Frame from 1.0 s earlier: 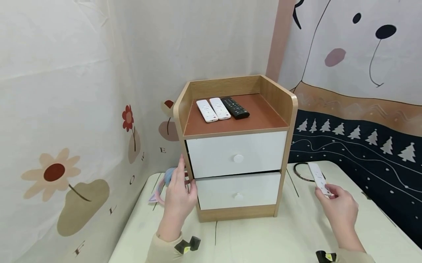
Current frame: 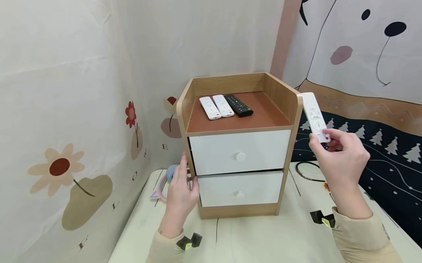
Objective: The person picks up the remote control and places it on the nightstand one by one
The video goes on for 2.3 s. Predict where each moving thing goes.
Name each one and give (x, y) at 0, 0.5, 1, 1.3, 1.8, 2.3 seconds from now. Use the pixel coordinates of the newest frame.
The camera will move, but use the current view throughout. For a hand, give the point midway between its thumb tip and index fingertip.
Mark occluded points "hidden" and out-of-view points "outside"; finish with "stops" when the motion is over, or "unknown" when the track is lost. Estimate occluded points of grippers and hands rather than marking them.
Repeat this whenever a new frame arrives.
white remote control: (315, 117) (319, 101) (290, 107) (278, 111) (272, 114) (264, 110)
right hand: (315, 132) (319, 120) (294, 127) (281, 128) (273, 127) (262, 121)

